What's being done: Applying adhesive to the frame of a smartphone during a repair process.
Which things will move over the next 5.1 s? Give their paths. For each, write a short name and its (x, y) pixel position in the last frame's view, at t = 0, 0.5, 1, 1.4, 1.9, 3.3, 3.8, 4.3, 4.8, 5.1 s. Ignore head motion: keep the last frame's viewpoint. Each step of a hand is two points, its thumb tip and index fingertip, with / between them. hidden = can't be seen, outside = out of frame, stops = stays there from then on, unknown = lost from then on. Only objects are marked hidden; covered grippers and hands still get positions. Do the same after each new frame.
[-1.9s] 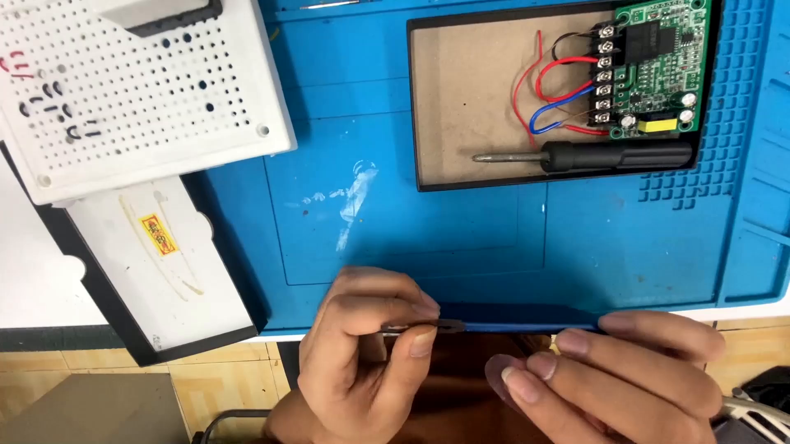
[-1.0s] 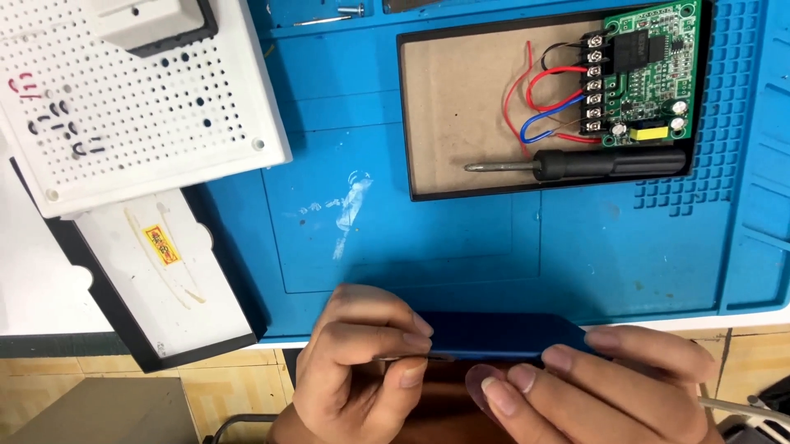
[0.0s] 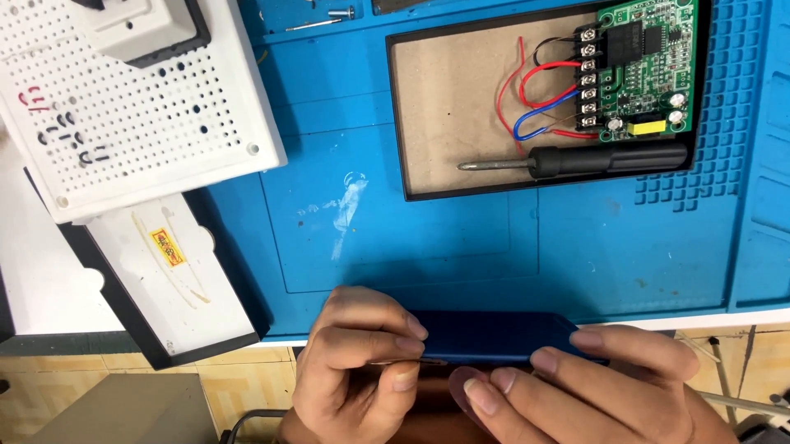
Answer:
blue smartphone with black screen: (489, 337) (492, 338) (494, 337) (493, 338) (491, 337) (478, 357) (479, 348) (480, 351) (476, 348) (477, 341)
translucent purple plastic pry card: (463, 385) (462, 381) (461, 379) (462, 379) (466, 374) (468, 390) (473, 383) (474, 386) (480, 386) (476, 393)
right hand: (496, 396)/(478, 392) (505, 378)/(477, 391) (482, 372)/(477, 389) (477, 365)/(479, 385) (492, 356)/(483, 380) (502, 419)/(480, 385) (482, 370)/(488, 386) (488, 387)/(482, 373) (509, 407)/(496, 376) (481, 383)/(490, 404)

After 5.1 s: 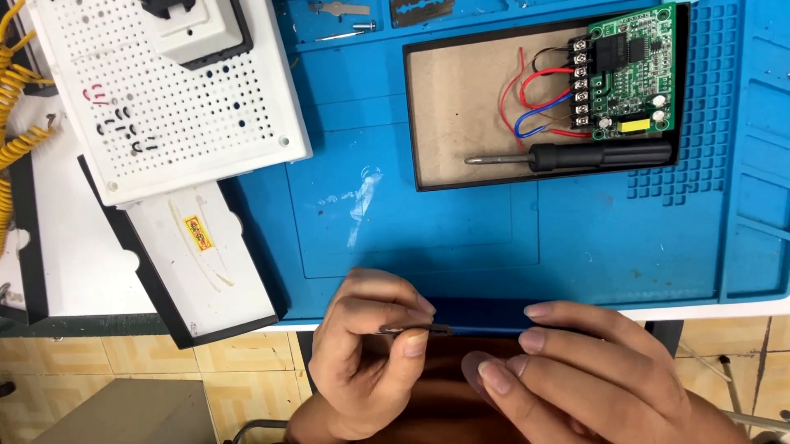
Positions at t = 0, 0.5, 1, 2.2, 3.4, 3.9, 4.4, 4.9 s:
blue smartphone with black screen: (476, 316) (479, 314) (477, 314) (479, 323) (527, 324) (422, 332) (414, 333) (415, 333)
metal razor blade: (416, 329) (418, 329) (416, 329) (422, 325) (367, 254) hidden hidden hidden
translucent purple plastic pry card: (475, 368) (466, 354) (464, 354) (489, 386) hidden (484, 321) (478, 326) (475, 321)
left hand: (418, 330)/(414, 321) (423, 329)/(416, 320) (423, 330)/(416, 321) (425, 327)/(420, 319) (328, 233)/(298, 217) (276, 331)/(353, 199) (277, 321)/(356, 205) (281, 319)/(370, 211)
right hand: (480, 361)/(488, 375) (477, 354)/(482, 358) (477, 348)/(481, 358) (496, 333)/(475, 333) (603, 336)/(596, 285) (508, 352)/(533, 300) (489, 318)/(494, 309) (484, 322)/(486, 305)

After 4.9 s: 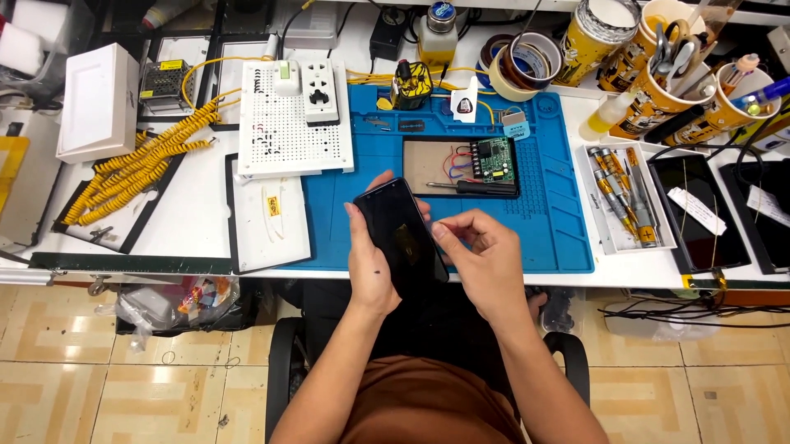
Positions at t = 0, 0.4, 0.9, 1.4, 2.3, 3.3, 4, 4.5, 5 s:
left hand: (343, 207)/(390, 173) (349, 203)/(397, 173) (349, 203)/(397, 174) (353, 204)/(401, 175) (360, 199)/(408, 175) (359, 203)/(406, 181) (354, 205)/(400, 179) (367, 203)/(414, 182) (372, 199)/(421, 184)
right hand: (435, 225)/(436, 225) (432, 223)/(435, 223) (432, 228)/(434, 230) (442, 231)/(443, 230) (438, 232)/(440, 237) (439, 235)/(441, 235) (442, 252)/(444, 254) (446, 242)/(447, 246) (445, 227)/(447, 232)

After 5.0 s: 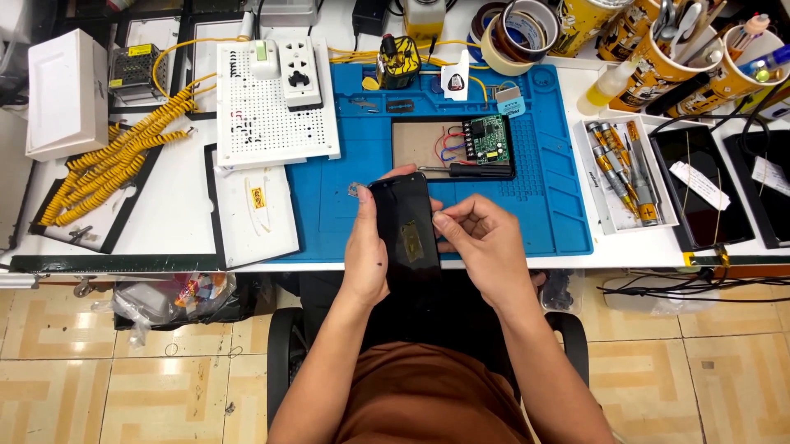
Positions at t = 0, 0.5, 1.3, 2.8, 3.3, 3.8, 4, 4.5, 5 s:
blue smartphone with black screen: (405, 232) (404, 230) (404, 231) (360, 257) (322, 277) (376, 217) (373, 220) (384, 224) (377, 224)
small squeeze bottle of yellow liquid: (607, 88) (607, 88) (607, 88) (607, 88) (607, 88) (607, 88) (607, 88) (608, 81) (524, 202)
left hand: (357, 187)/(410, 168) (352, 186)/(404, 164) (351, 188)/(403, 163) (299, 223)/(338, 188) (255, 247)/(297, 205) (328, 180)/(354, 145) (325, 180)/(352, 146) (335, 181)/(370, 150) (328, 186)/(363, 154)
right hand: (436, 213)/(438, 218) (438, 211)/(439, 215) (438, 208)/(440, 211) (443, 201)/(425, 205) (387, 186)/(381, 175) (497, 113)/(491, 115) (603, 87)/(632, 100) (597, 79)/(623, 99) (530, 188)/(523, 176)

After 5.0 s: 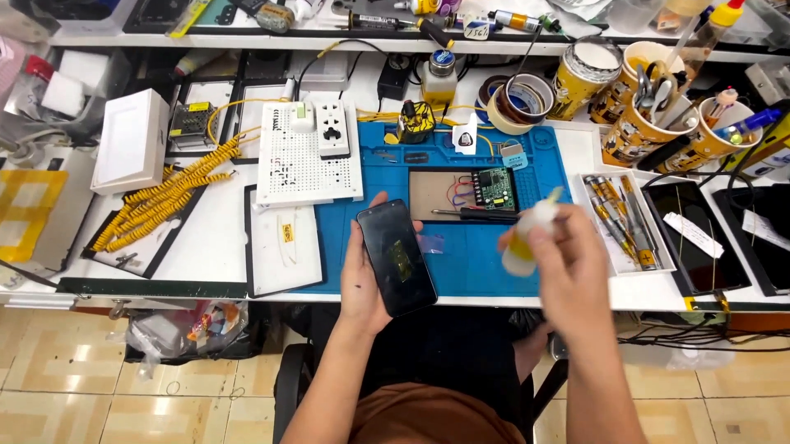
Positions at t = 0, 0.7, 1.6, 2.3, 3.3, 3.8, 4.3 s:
blue smartphone with black screen: (396, 258) (395, 258) (403, 279) (417, 309) (418, 304) stops
translucent purple plastic pry card: (431, 244) (431, 244) (431, 244) (443, 288) hidden hidden hidden
small squeeze bottle of yellow liquid: (528, 239) (458, 279) (595, 150) stops
left hand: (355, 222)/(386, 196) (353, 225)/(383, 196) (371, 238)/(400, 216) (375, 263)/(406, 244) (381, 257)/(408, 243) (384, 233)/(402, 240) (379, 256)/(404, 240)
right hand: (533, 228)/(527, 218) (440, 284)/(445, 269) (587, 150)/(622, 129) (446, 297)/(443, 300) (446, 279)/(446, 290) (444, 275)/(445, 287) (442, 278)/(440, 292)

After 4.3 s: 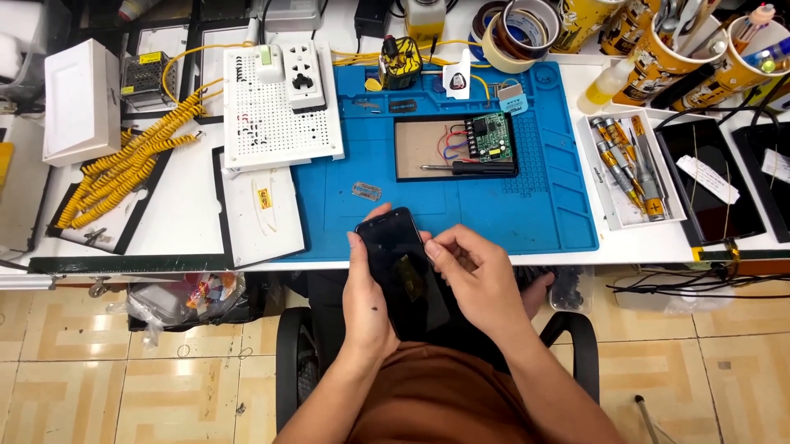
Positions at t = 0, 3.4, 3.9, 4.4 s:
blue smartphone with black screen: (404, 271) hidden hidden (385, 214)
right hand: (431, 243)/(429, 258) outside outside outside

